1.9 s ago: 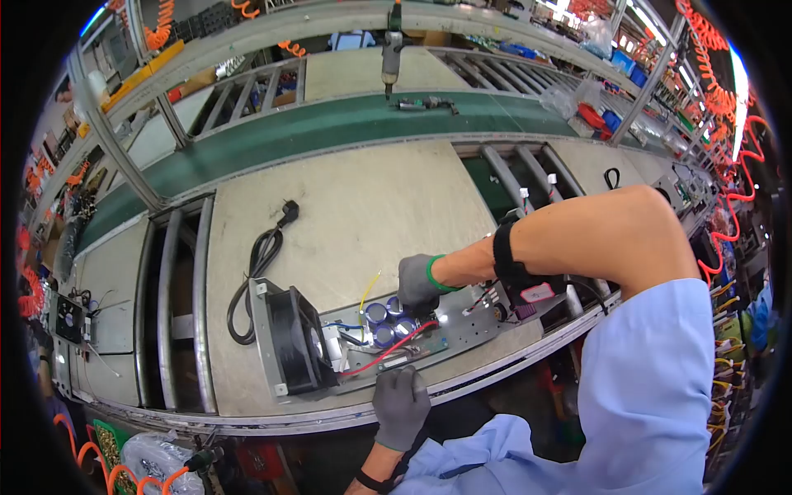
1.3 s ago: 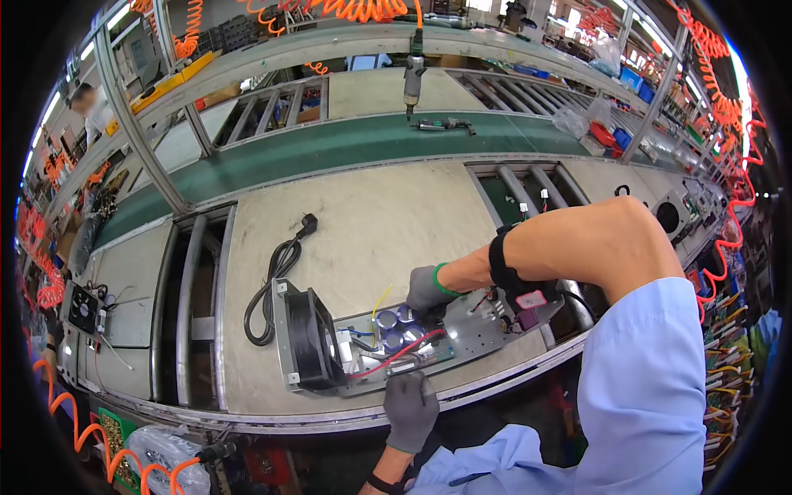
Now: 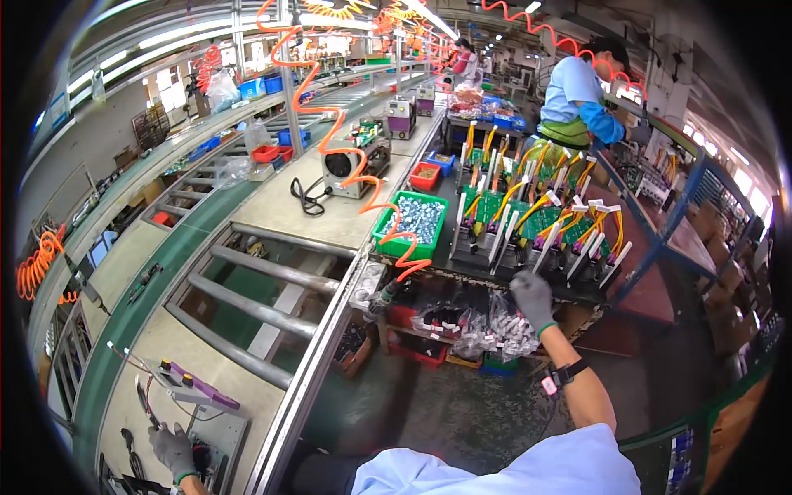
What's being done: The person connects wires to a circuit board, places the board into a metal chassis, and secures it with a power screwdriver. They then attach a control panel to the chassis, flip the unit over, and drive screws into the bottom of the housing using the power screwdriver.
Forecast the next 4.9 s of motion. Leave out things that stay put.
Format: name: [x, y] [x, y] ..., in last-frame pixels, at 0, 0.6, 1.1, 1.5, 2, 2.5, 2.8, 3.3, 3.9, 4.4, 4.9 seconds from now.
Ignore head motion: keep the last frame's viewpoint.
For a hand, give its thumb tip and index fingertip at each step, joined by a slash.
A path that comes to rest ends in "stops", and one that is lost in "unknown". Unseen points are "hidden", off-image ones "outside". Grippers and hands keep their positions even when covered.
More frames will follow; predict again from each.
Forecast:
metal chassis with fan and purple control panel: [183, 448] [189, 451] [187, 475] [167, 465] stops
green circuit board assembly: [596, 247] [608, 251] [611, 242] [673, 237] outside hidden outside [165, 494] [144, 470] outside outside
left hand: [174, 427]/[164, 429] [167, 435]/[153, 430] [190, 469]/[177, 458] [276, 445]/[270, 430] [316, 493]/[294, 456] unknown
right hand: [518, 282]/[519, 279] [618, 232]/[616, 236] [646, 226]/[640, 238] [707, 262]/[695, 262] [468, 401]/[475, 431] [297, 473]/[268, 428] [255, 490]/[231, 476] [246, 474]/[223, 469] [230, 474]/[204, 455] outside/[247, 489] outside

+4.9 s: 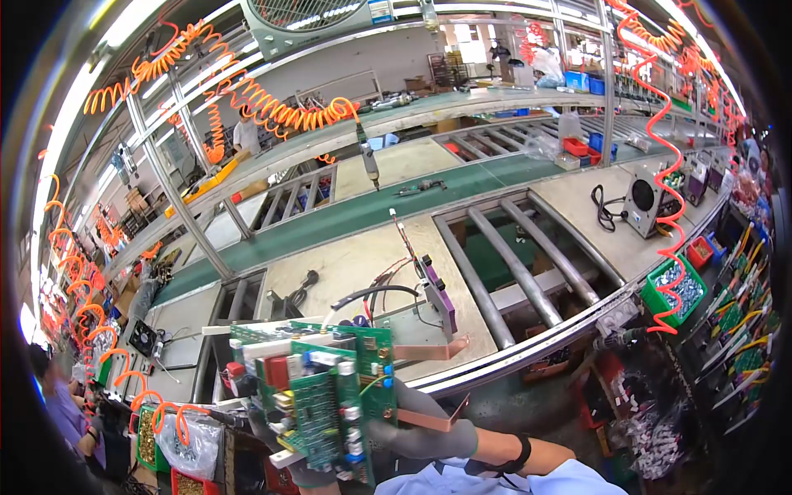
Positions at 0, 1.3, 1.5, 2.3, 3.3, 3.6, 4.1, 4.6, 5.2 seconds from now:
green circuit board assembly: [316, 390] [283, 263] [268, 255] [307, 271] [344, 277] [349, 287] [353, 287] [366, 296] [377, 288]
left hand: [259, 414]/[281, 379] [230, 325]/[258, 302] [226, 324]/[256, 307] [250, 322]/[287, 307] [311, 310]/[318, 307] [329, 313]/[321, 322] [329, 314]/[326, 319] [345, 318]/[340, 328] [366, 303]/[356, 336]
right hand: [373, 427]/[356, 385] [379, 264]/[363, 239] [384, 264]/[369, 229] [429, 229]/[422, 232] [436, 230]/[431, 233] [438, 228]/[433, 232] [446, 227]/[441, 229] [458, 223]/[451, 227] [462, 242]/[471, 214]

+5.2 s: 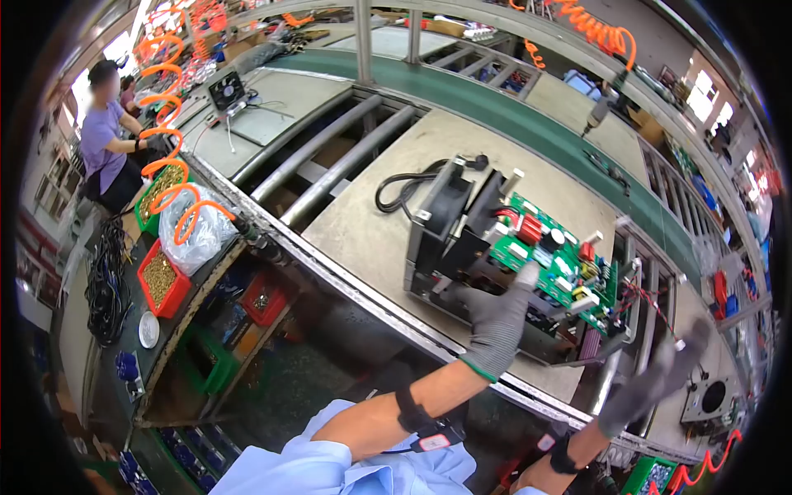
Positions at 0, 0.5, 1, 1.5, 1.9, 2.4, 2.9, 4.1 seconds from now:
green circuit board assembly: [551, 260] [551, 265] [553, 277] [558, 284] [454, 217] stops
left hand: [528, 265]/[473, 272] [540, 304]/[493, 278] [460, 309]/[453, 302] [468, 316]/[468, 300] [438, 305]/[420, 308] [384, 271]/[374, 271] [365, 248]/[358, 241] [260, 237]/[260, 239]
right hand: [669, 333]/[692, 314] [502, 281]/[530, 208] [524, 283]/[541, 216] [515, 303]/[540, 231] [458, 355]/[485, 304] [562, 426]/[566, 423] outside [659, 494]/[665, 487]

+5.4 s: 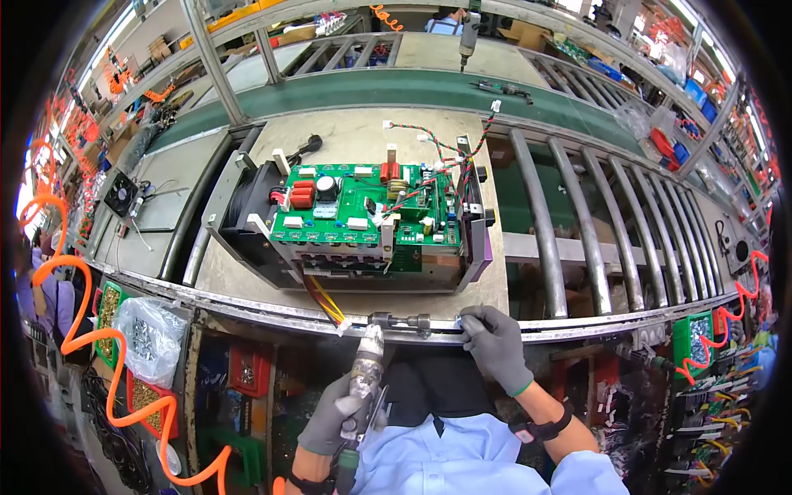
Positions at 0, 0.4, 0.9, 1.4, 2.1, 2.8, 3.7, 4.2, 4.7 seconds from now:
right-angle pneumatic screwdriver: [363, 377] [359, 363] [337, 362] [313, 351] [322, 327] [327, 324] [366, 330] [373, 351] [371, 358]
left hand: [360, 400]/[380, 386] [361, 380]/[385, 362] [375, 382]/[384, 371] [387, 368]/[391, 355] [410, 342]/[411, 329] [414, 338]/[417, 331] [409, 333]/[413, 335] [382, 377]/[385, 367] [390, 388]/[396, 376]
right hand: [466, 319]/[461, 317] [440, 304]/[435, 304] [438, 301]/[434, 309] [456, 279]/[514, 243] [459, 256]/[493, 235] [452, 255]/[481, 239] [458, 296]/[489, 270] [448, 321]/[448, 305] [455, 318]/[452, 303]

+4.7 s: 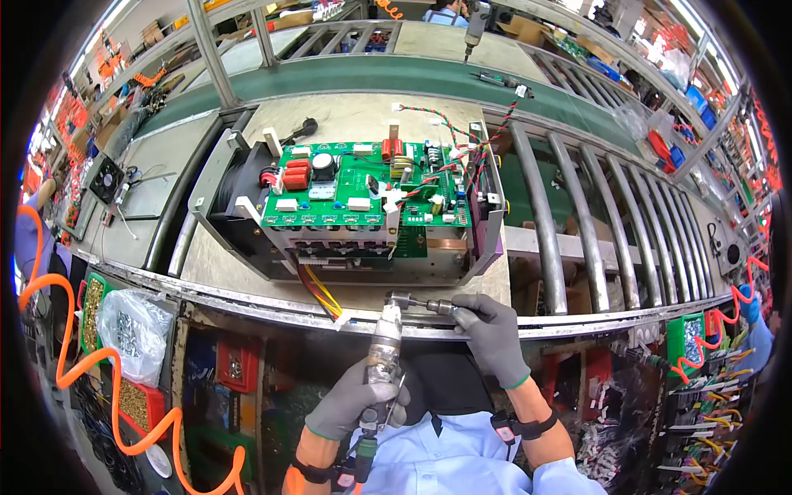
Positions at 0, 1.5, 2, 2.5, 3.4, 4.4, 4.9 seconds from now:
right-angle pneumatic screwdriver: [382, 361] [417, 319] [417, 315] [416, 316] [424, 314] [215, 362] [180, 311]
left hand: [393, 389]/[397, 374] [425, 286]/[434, 298] [425, 281]/[433, 289] [427, 282]/[433, 294] [430, 280]/[441, 283] [199, 348]/[206, 355] [195, 305]/[198, 308]
right hand: [459, 313]/[456, 297] [459, 283]/[468, 277] [458, 279]/[468, 270] [458, 280]/[469, 267] [463, 279]/[475, 263] [344, 350]/[340, 321] [285, 309]/[286, 282]

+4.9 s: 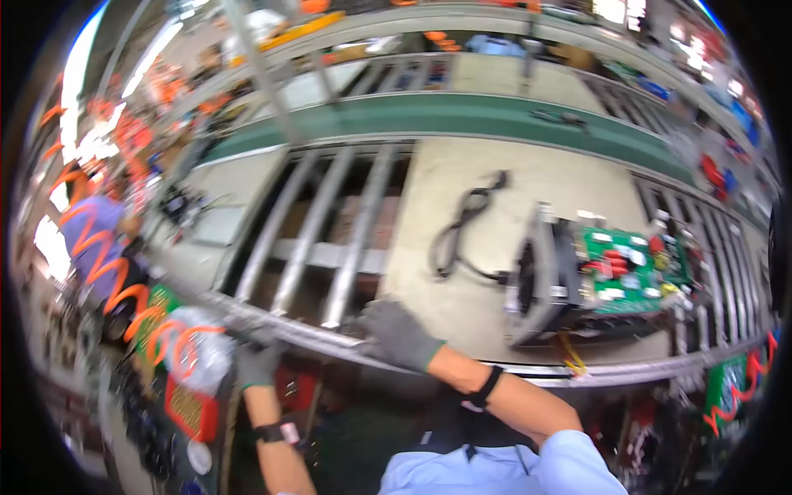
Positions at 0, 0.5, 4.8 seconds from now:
left hand: [265, 335]/[268, 338] [246, 327]/[258, 324] [375, 318]/[364, 298]
right hand: [363, 352]/[365, 328] [442, 362]/[453, 344] [638, 335]/[653, 329]

